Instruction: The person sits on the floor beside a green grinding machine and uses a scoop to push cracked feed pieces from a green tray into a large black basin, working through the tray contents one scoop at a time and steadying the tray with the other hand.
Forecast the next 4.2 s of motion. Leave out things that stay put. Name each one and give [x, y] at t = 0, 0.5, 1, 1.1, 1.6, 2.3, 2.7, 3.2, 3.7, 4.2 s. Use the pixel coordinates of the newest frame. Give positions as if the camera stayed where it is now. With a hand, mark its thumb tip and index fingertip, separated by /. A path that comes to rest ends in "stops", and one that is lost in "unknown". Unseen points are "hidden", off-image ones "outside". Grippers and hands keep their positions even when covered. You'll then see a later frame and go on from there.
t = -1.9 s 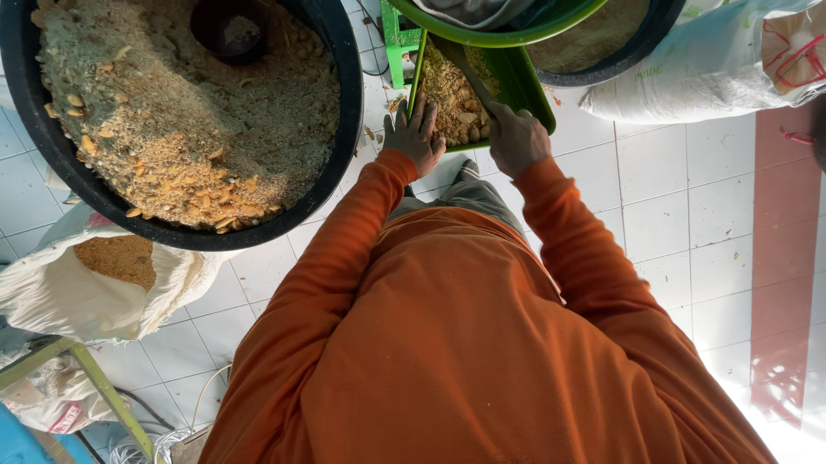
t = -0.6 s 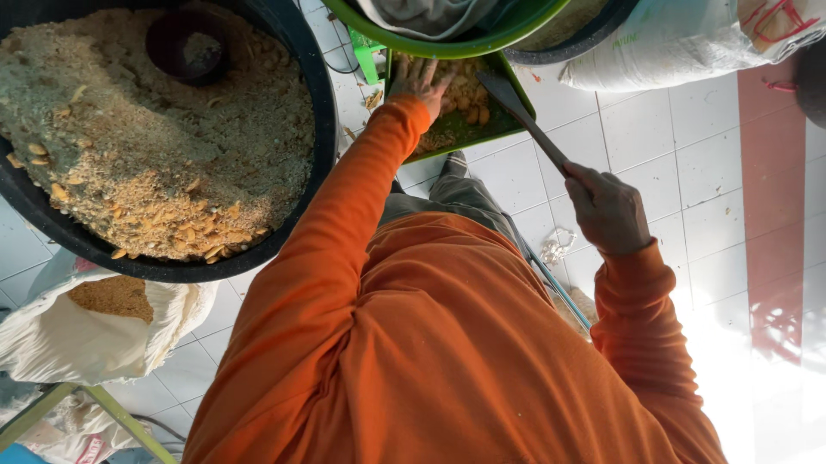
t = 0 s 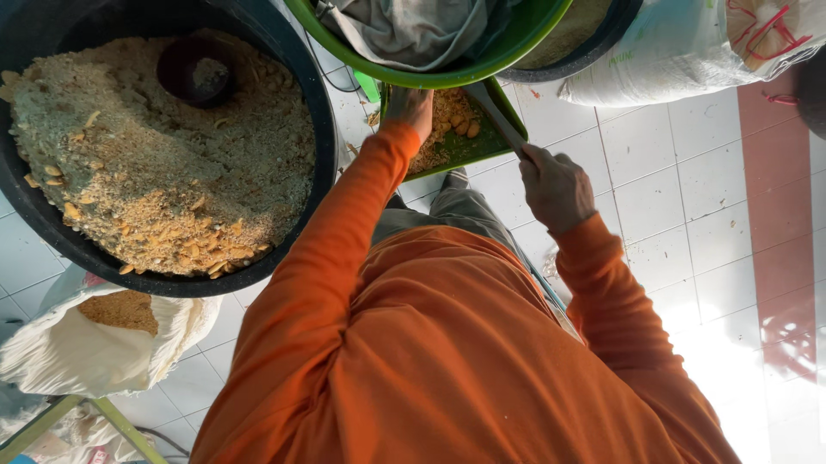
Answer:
long-handled wooden scoop: [503, 124] [484, 117] [477, 110] [473, 109] [466, 101] [496, 126] [465, 99] [505, 138] [481, 106] [467, 93]
left hand: [426, 96]/[428, 78] [421, 118]/[423, 78] [418, 144]/[409, 119] [416, 147]/[406, 122] [425, 158]/[407, 134] [434, 154]/[416, 126] [432, 157]/[418, 129] [435, 155]/[422, 128] [435, 157]/[421, 128] [436, 147]/[412, 113]
right hand: [516, 158]/[518, 143] [491, 150]/[495, 132] [485, 143]/[489, 124] [485, 142]/[489, 126] [477, 134]/[482, 114] [508, 159]/[508, 141] [467, 118]/[470, 95] [526, 174]/[525, 160] [496, 137]/[498, 121] [475, 120]/[477, 102]

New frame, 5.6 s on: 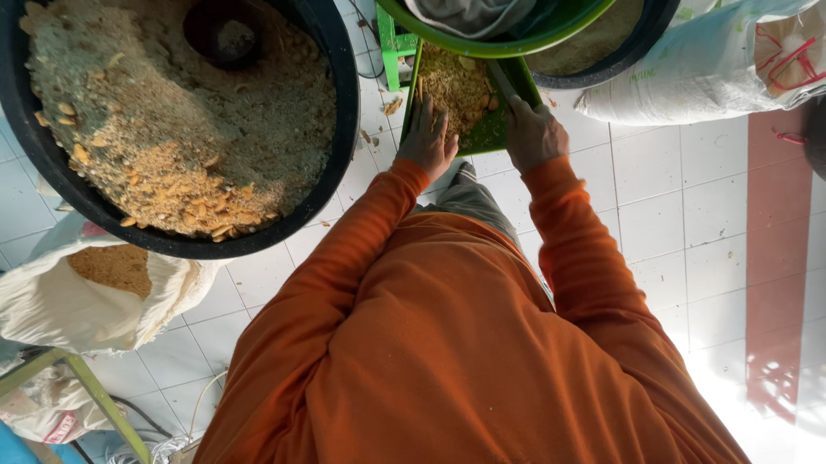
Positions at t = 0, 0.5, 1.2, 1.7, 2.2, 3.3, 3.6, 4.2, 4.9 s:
long-handled wooden scoop: [503, 85] [517, 96] [515, 96] [518, 115] [507, 92] [501, 85] [514, 104] [546, 151] [514, 90]
right hand: [518, 117]/[519, 105] [524, 126]/[524, 113] [527, 132]/[530, 114] [526, 153]/[529, 136] [526, 133]/[529, 120] [514, 120]/[516, 104] [522, 134]/[522, 122] [565, 189]/[565, 174] [523, 116]/[521, 108]

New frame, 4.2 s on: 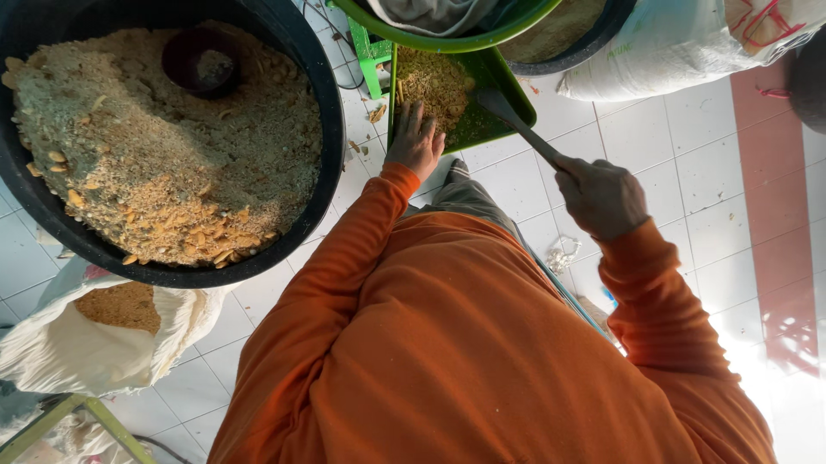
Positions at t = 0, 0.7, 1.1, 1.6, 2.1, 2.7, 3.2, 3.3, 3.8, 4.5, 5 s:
long-handled wooden scoop: [530, 135] [491, 80] [498, 83] [476, 68] [472, 85] [457, 80] [456, 89] [465, 78] [454, 94] [478, 89] [478, 74]
left hand: [445, 134]/[434, 114] [445, 132]/[434, 112] [446, 133]/[434, 112] [444, 132]/[435, 113] [444, 131]/[433, 109] [442, 130]/[431, 108] [437, 114]/[422, 88] [438, 109]/[423, 83] [439, 130]/[424, 103] [437, 142]/[430, 119] [438, 136]/[431, 114]
right hand: [555, 169]/[552, 155] [504, 105]/[501, 97] [523, 118]/[522, 104] [483, 92]/[482, 77] [497, 111]/[495, 101] [470, 108]/[471, 99] [478, 116]/[479, 110] [478, 110]/[479, 99] [469, 126]/[467, 109] [494, 125]/[494, 106] [493, 103]/[491, 86]

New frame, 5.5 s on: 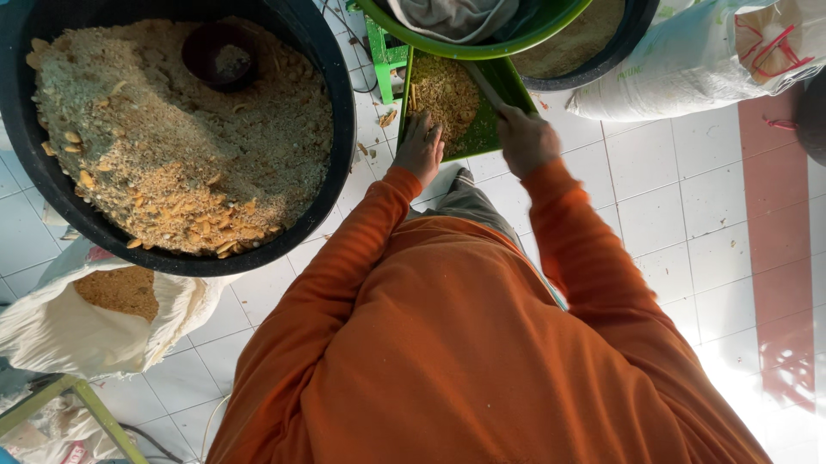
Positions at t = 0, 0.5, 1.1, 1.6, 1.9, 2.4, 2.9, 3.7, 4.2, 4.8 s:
long-handled wooden scoop: [488, 90] [541, 145] [495, 91] [521, 120] [523, 123] [513, 126] [482, 100] [502, 115] [480, 107] [471, 125]
left hand: [446, 141]/[443, 118] [472, 118]/[459, 91] [443, 140]/[442, 117] [435, 133]/[440, 113] [436, 117]/[441, 94] [443, 85]/[441, 79] [435, 132]/[445, 104] [447, 151]/[440, 125] stops
right hand: [502, 122]/[504, 107] [565, 182]/[565, 167] [512, 130]/[512, 127] [546, 180]/[546, 163] [542, 186]/[544, 167] [530, 180]/[532, 158] [495, 135]/[495, 110] [507, 152]/[510, 126] [492, 141]/[491, 121] [493, 159]/[491, 134]

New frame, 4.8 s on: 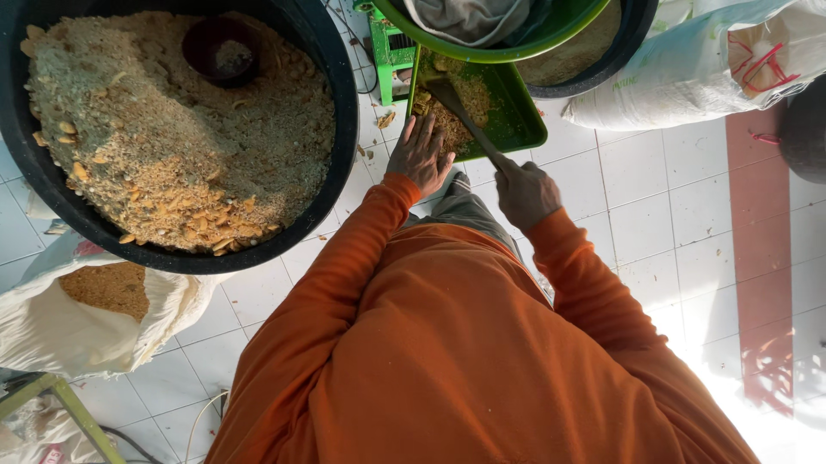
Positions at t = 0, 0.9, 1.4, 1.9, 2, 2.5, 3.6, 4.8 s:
long-handled wooden scoop: [474, 129] [495, 99] [472, 129] [467, 96] [469, 100] [506, 113] [520, 126] [494, 95]
right hand: [494, 163]/[493, 138] [501, 136]/[505, 112] [501, 167]/[498, 148] [478, 138]/[480, 118] [476, 140]/[478, 121] [519, 146]/[522, 127] [547, 167]/[546, 156] [507, 133]/[511, 116]

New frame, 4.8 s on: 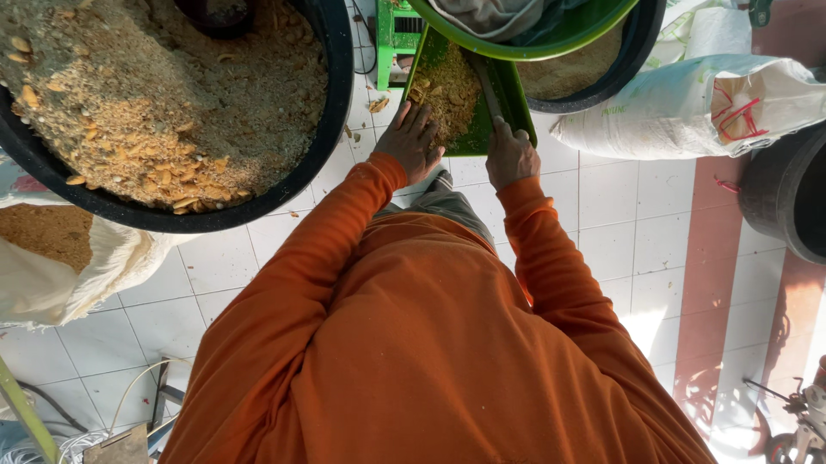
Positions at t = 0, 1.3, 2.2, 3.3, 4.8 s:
long-handled wooden scoop: [492, 98] [516, 155] [501, 112] [469, 93] [491, 129]
right hand: [499, 138]/[504, 122] [534, 188]/[535, 177] [500, 134]/[504, 120] [479, 133]/[483, 128] [514, 166]/[514, 155]

